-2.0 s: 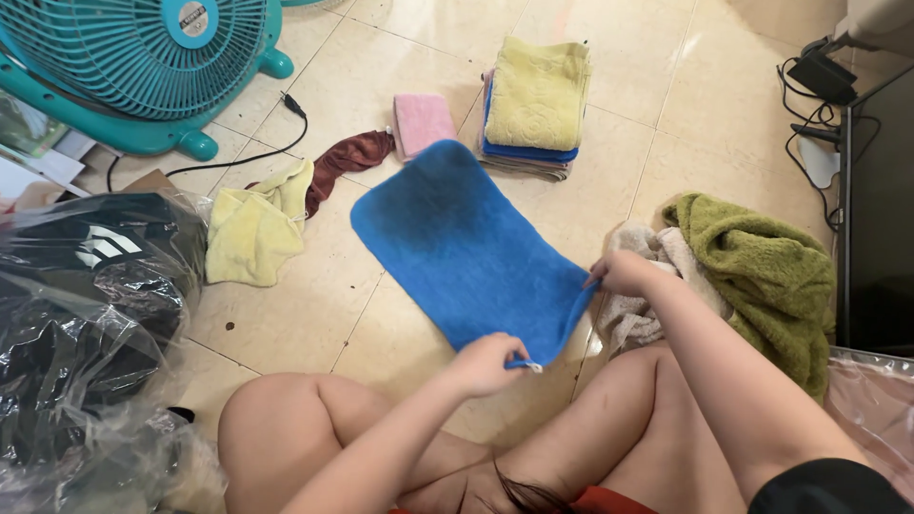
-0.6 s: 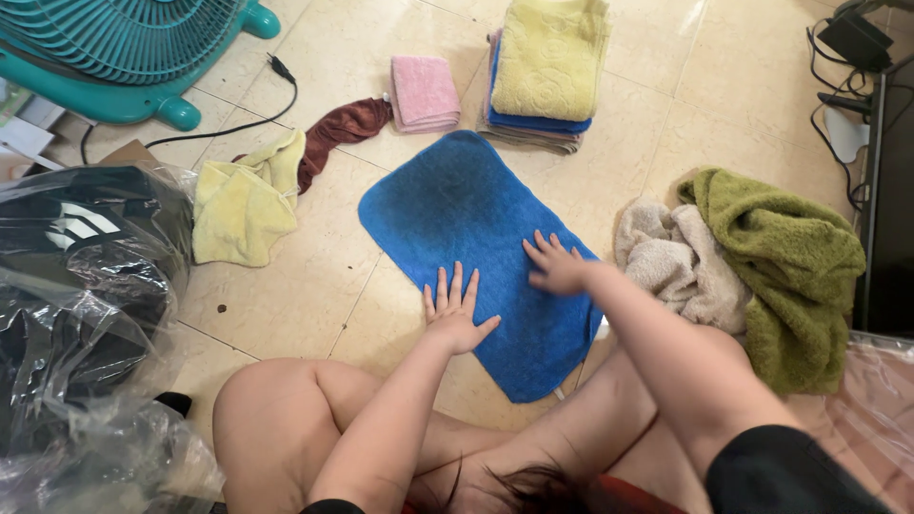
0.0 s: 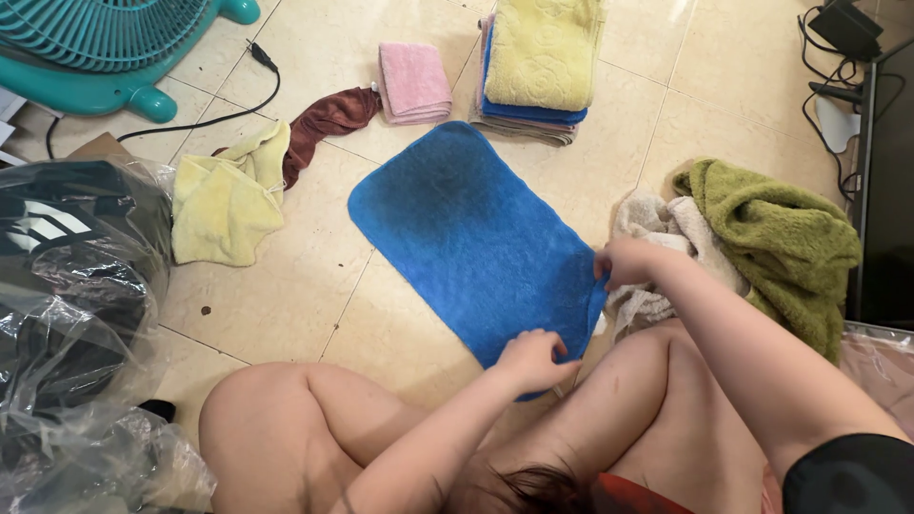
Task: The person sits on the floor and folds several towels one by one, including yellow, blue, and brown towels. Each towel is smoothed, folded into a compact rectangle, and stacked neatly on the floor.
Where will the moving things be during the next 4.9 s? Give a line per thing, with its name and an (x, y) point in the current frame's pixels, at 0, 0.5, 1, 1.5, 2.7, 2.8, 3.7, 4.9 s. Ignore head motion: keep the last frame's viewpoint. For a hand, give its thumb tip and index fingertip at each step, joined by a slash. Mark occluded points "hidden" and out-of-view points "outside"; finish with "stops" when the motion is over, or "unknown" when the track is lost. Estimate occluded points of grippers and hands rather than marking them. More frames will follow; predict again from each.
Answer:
blue towel with a dark stain: (478, 254) (473, 249) (491, 269) (475, 238) (443, 208) (439, 204) (436, 198) (462, 212)
left hand: (579, 366)/(562, 353) (560, 356)/(549, 339) (561, 381)/(558, 356) (445, 255)/(442, 249) (362, 188)/(362, 192) (357, 184)/(358, 189) (383, 174)/(375, 162) (421, 218)/(409, 218)
right hand: (611, 292)/(601, 277) (601, 263)/(599, 259) (614, 267)/(610, 262) (544, 179)/(546, 174) (467, 119)/(476, 118) (465, 117)/(476, 116) (456, 160)/(458, 152) (513, 163)/(535, 168)

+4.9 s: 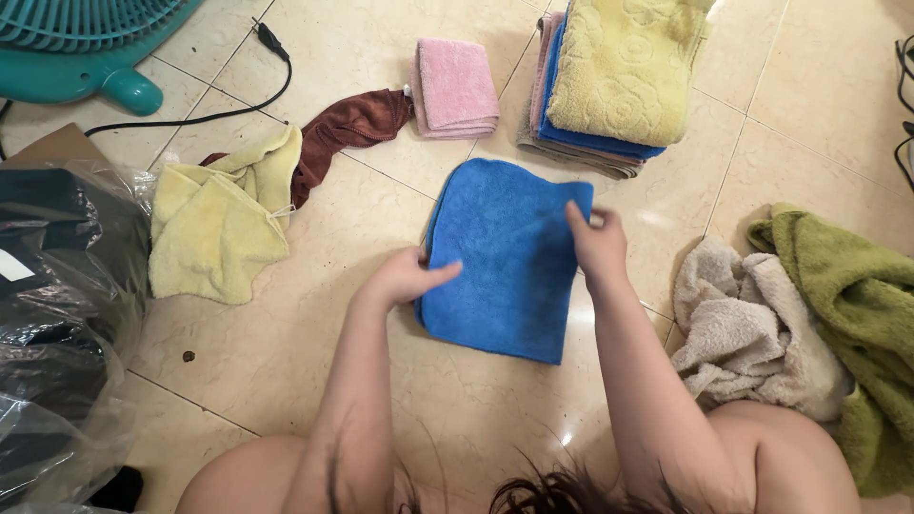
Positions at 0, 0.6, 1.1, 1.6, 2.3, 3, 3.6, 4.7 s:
blue towel with a dark stain: (503, 260) (504, 266) (504, 277) (506, 280) (514, 258) (508, 219) (505, 224) (507, 231)
left hand: (457, 269)/(439, 261) (454, 275)/(432, 263) (408, 292)/(431, 252) (417, 331)/(451, 311) (449, 290)/(436, 291) (430, 207)/(430, 202) (445, 230)/(408, 209) (437, 212)/(426, 210)
right hand: (569, 206)/(590, 209) (557, 310)/(577, 308) (585, 322)/(575, 298) (565, 368)/(557, 344) (595, 286)/(598, 286) (583, 185)/(591, 189) (578, 220)/(594, 210) (574, 181)/(580, 182)

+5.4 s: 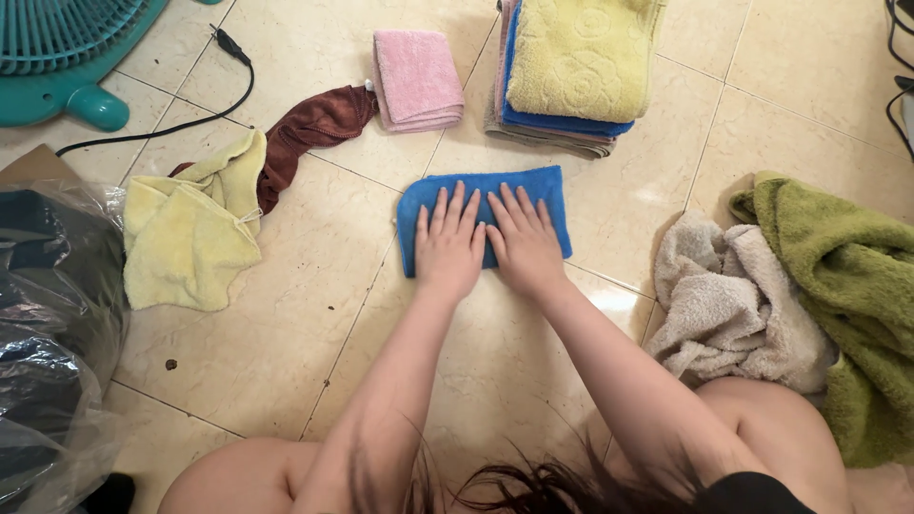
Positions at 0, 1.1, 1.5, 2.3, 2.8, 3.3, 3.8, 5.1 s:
blue towel with a dark stain: (483, 217) (486, 226) (501, 226) (510, 223) (496, 222) (468, 217) (480, 222) (473, 234)
left hand: (486, 226)/(476, 189) (435, 264)/(419, 230) (435, 264)/(417, 228) (437, 264)/(419, 230) (448, 270)/(418, 229) (449, 271)/(421, 231) (437, 264)/(421, 231) (429, 266)/(411, 230)
right hand: (491, 229)/(495, 193) (545, 225)/(552, 229) (560, 224)/(575, 212) (567, 206)/(581, 195) (536, 196)/(556, 181) (478, 218)/(493, 199) (454, 237)/(465, 215) (490, 215)/(523, 190)

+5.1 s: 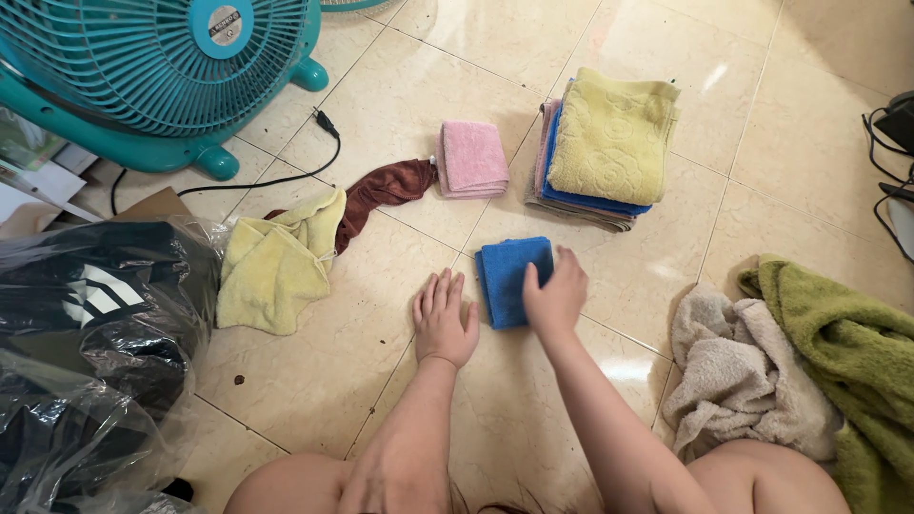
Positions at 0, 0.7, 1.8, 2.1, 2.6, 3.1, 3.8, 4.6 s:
blue towel with a dark stain: (513, 280) (510, 291) (487, 219) (485, 182) (480, 144) stops
left hand: (473, 305)/(459, 273) (473, 304)/(460, 275) (476, 209)/(454, 190) (472, 170)/(444, 151) (473, 131)/(433, 116) (465, 130)/(430, 119) (500, 143)/(484, 115) (340, 185)/(305, 167)
right hand: (529, 265)/(559, 245) (527, 294)/(532, 272) (510, 325)/(525, 288) (512, 320)/(528, 285) (513, 318)/(529, 283) (513, 318)/(528, 283) (513, 317)/(528, 281) (507, 323)/(524, 286)

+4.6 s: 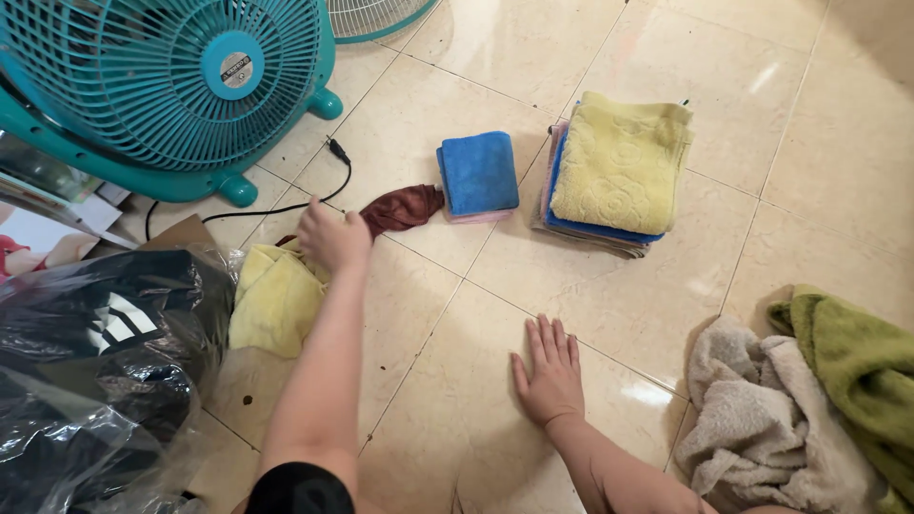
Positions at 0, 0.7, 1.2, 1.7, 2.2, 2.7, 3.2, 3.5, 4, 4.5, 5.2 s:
small plain pale yellow towel: (276, 297) (296, 264) (426, 303) (516, 294) (678, 331) (616, 343) (533, 374) (534, 396) (535, 389) stops
left hand: (349, 213)/(316, 196) (346, 197)/(345, 198) (477, 225)/(475, 222) (507, 226)/(502, 225) (469, 242)/(453, 248) (456, 295)/(469, 305) (507, 436)/(494, 431) (496, 366)/(482, 359) (465, 358)/(442, 324) (469, 357)/(441, 320) (557, 477)/(536, 447)
right hand: (514, 356)/(532, 317) (513, 356)/(530, 319) (518, 341)/(538, 310) (602, 302)/(594, 300) outside/(898, 273) (790, 308)/(764, 312) (596, 451)/(603, 450) (597, 352)/(604, 356) (587, 286)/(596, 285) (614, 278)/(622, 273) (603, 484)/(604, 468)

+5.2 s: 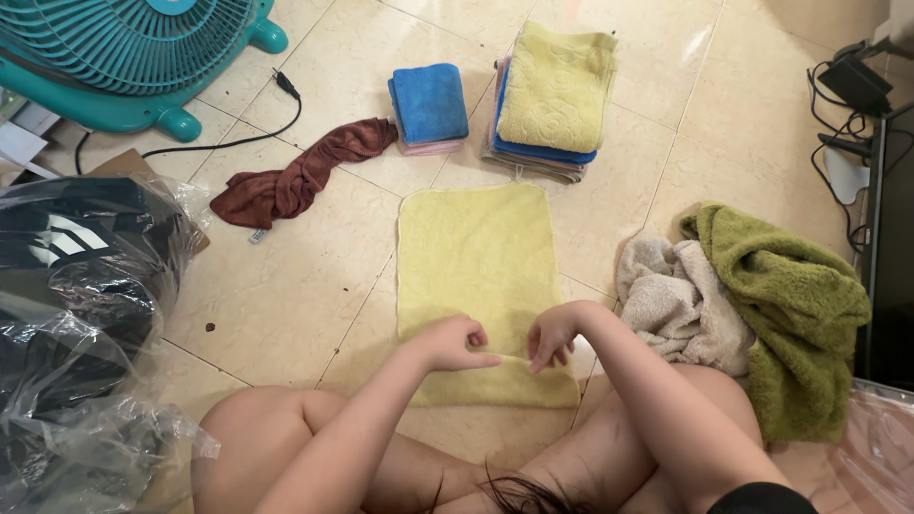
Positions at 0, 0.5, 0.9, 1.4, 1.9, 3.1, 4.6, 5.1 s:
small plain pale yellow towel: (481, 293) (480, 293) (480, 290) (481, 277) (478, 254) (476, 240) stops
left hand: (495, 362)/(479, 344) (428, 365)/(429, 349) (428, 346)/(418, 348) (420, 287)/(418, 284) (409, 216)/(406, 215) (409, 195)/(389, 186) (443, 258)/(426, 226) (415, 270)/(406, 245)
right hand: (537, 371)/(539, 362) (555, 360)/(553, 356) (547, 332)/(540, 328) (554, 298)/(551, 292) (550, 215)/(553, 216) (529, 189)/(556, 178) (504, 258)/(518, 224) (545, 261)/(553, 231)

